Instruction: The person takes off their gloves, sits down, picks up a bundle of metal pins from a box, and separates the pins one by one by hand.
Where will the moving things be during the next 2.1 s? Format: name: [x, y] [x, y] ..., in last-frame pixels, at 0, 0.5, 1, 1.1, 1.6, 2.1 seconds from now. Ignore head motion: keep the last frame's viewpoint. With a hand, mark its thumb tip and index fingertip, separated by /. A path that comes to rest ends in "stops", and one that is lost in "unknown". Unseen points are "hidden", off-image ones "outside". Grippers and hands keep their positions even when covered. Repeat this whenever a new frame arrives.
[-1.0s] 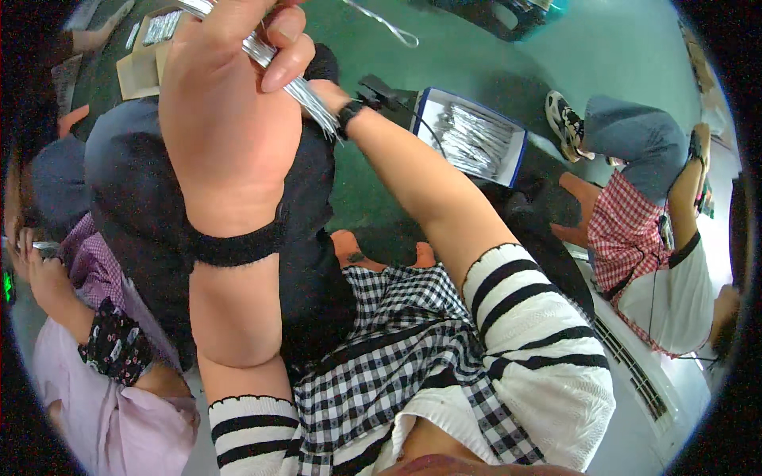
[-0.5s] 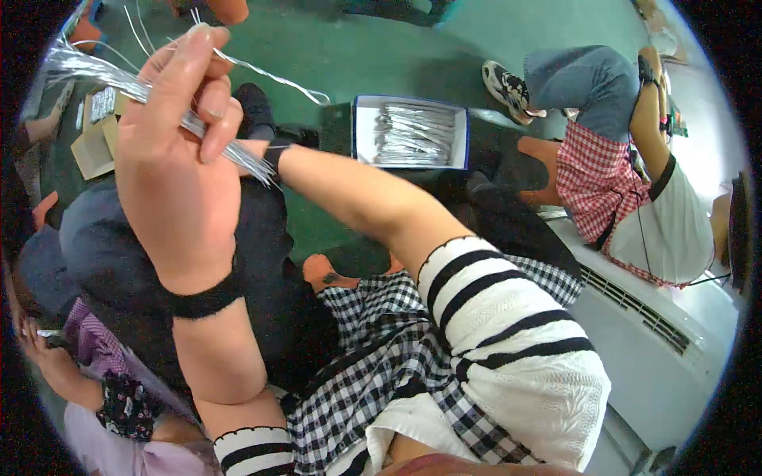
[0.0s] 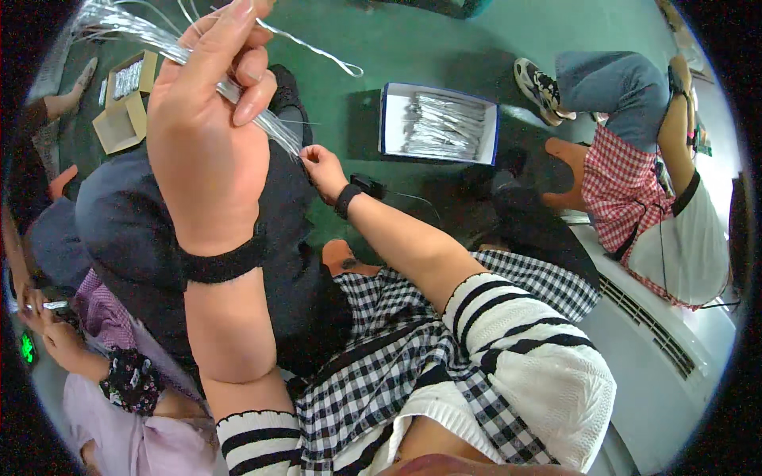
bundle of thin silver metal pins: [200, 69] [198, 75] [205, 91] [203, 89] [298, 64] [336, 53]
left hand: [225, 30]/[253, 7] [219, 39]/[251, 15] [233, 60]/[246, 20] [249, 76]/[251, 18] [305, 11]/outside outside
right hand: [300, 160]/[301, 158] [307, 179]/[318, 174] [282, 156]/[287, 152] [285, 158]/[291, 159] [454, 156]/[451, 148] [522, 198]/[522, 192]

